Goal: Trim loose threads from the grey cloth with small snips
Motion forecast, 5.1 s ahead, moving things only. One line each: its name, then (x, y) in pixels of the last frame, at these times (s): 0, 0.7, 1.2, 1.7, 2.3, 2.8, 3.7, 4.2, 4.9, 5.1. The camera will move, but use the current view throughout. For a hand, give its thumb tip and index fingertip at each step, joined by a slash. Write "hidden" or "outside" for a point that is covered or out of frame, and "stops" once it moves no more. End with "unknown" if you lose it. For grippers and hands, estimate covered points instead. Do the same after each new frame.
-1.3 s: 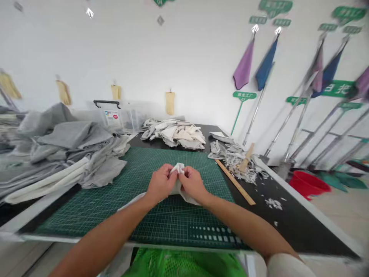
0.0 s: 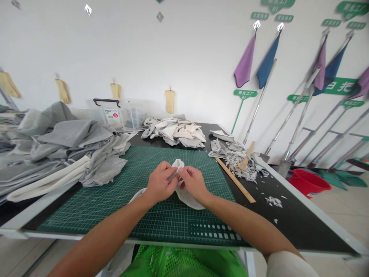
off-white cloth piece: (182, 191) (177, 188) (171, 196) (172, 197) (172, 198) (170, 203) stops
small metal snips: (172, 176) (169, 172) (167, 169) (166, 173) (169, 180) (171, 186) (164, 179) (160, 174) (155, 168) (165, 182)
left hand: (177, 176)/(179, 174) (171, 173)/(179, 172) (173, 169)/(177, 165) (175, 172)/(177, 177) (175, 174)/(173, 178) (180, 174)/(176, 184) (171, 167)/(168, 172) (148, 152)/(150, 155) (164, 168)/(165, 169) (177, 189)/(177, 186)
right hand: (180, 169)/(180, 177) (186, 174)/(190, 177) (186, 178)/(190, 181) (184, 183)/(189, 185) (184, 184)/(188, 186) (182, 188)/(186, 189) stops

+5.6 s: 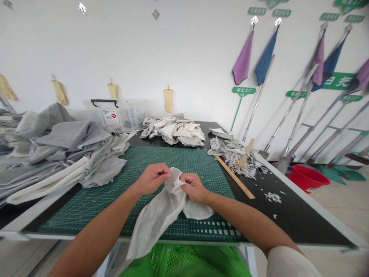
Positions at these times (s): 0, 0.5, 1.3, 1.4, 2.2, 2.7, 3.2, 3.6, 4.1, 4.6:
off-white cloth piece: (170, 202) (169, 202) (169, 203) (169, 203) (169, 204) (173, 202) (173, 202) (173, 202) (176, 184) (181, 169)
left hand: (171, 175)/(170, 179) (167, 177)/(170, 178) (161, 167)/(162, 166) (151, 158)/(154, 157) (139, 156)/(139, 152) (157, 164)/(160, 158) (168, 181)/(179, 177) (164, 179)/(169, 179) (154, 160)/(154, 159) (150, 144)/(148, 144)
right hand: (181, 187)/(186, 188) (181, 187)/(186, 189) (180, 187)/(185, 189) (180, 188)/(185, 189) (181, 188)/(186, 190) (185, 187)/(189, 188) (184, 187)/(189, 189) (185, 187)/(189, 188) (195, 159)/(197, 163) (209, 140)/(210, 143)

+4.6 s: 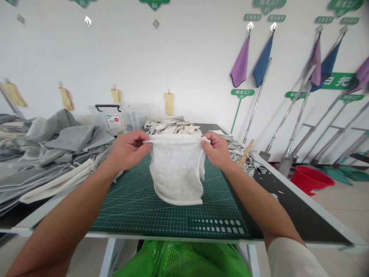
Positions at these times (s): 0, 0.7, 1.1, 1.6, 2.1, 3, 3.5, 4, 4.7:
off-white cloth piece: (177, 168) (181, 181) (181, 183) (182, 191) (178, 195) (177, 198) (144, 166) (106, 158) (98, 166)
left hand: (150, 145)/(148, 145) (169, 157)/(168, 155) (168, 159)/(167, 158) (158, 183)/(163, 182) (164, 194)/(169, 187) (173, 200)/(180, 199) (144, 164)/(147, 160) (113, 161)/(116, 162) (152, 167)/(156, 166)
right hand: (202, 141)/(204, 144) (196, 157)/(194, 159) (196, 158)/(193, 160) (200, 178)/(195, 176) (196, 211)/(194, 204) (194, 187)/(191, 184) (193, 188)/(192, 184) (192, 189)/(192, 186) (192, 189)/(191, 187)

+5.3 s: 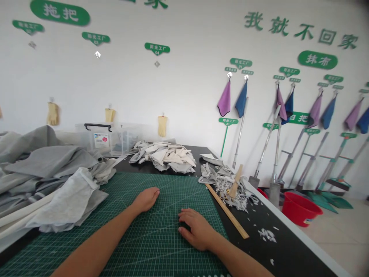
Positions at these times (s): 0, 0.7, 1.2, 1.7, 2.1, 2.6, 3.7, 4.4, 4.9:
grey cloth piece: (209, 174) (209, 174) (209, 174) (204, 172) (199, 168) (188, 161) (173, 192) (170, 197) (169, 195)
left hand: (161, 192)/(160, 193) (161, 196)/(161, 197) (160, 196)/(160, 196) (160, 198)/(159, 195) (159, 199)/(159, 195) (158, 195)/(159, 191) (167, 162)/(171, 162) (161, 165)/(166, 165) (158, 157)/(162, 161)
right hand: (182, 230)/(179, 222) (187, 216)/(185, 211) (200, 185)/(200, 183) (197, 180)/(199, 177) (201, 159)/(203, 159) (200, 143)/(199, 142) (194, 162)/(192, 162) (185, 175)/(193, 160) (192, 167)/(200, 177)

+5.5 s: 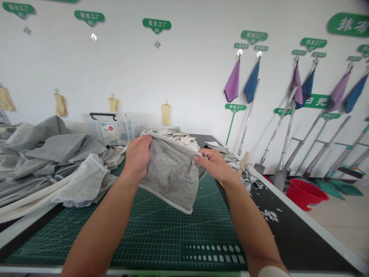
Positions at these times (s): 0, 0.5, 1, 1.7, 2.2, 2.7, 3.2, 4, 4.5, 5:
grey cloth piece: (172, 172) (170, 190) (167, 181) (192, 187) (196, 168) (183, 173) (178, 179) (168, 176) (174, 182) (174, 186)
left hand: (153, 135)/(158, 138) (162, 141)/(164, 150) (168, 143)/(170, 153) (191, 171)/(192, 157) (187, 179)/(197, 153) (172, 151)/(178, 144) (174, 155)/(174, 150) (159, 136)/(162, 137) unknown
right hand: (195, 157)/(200, 164) (199, 186)/(201, 184) (182, 191)/(185, 190) (195, 149)/(194, 157) (203, 143)/(202, 148) (205, 144)/(199, 147) unknown

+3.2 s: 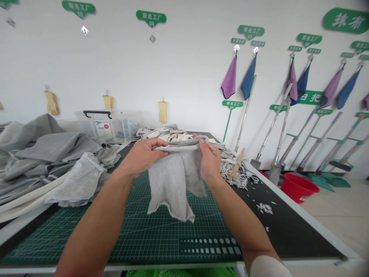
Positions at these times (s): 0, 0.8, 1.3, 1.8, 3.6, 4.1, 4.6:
grey cloth piece: (175, 175) (164, 173) (170, 178) (171, 183) (183, 160) (188, 169) (189, 168)
left hand: (170, 152)/(170, 146) (154, 133)/(158, 134) unknown

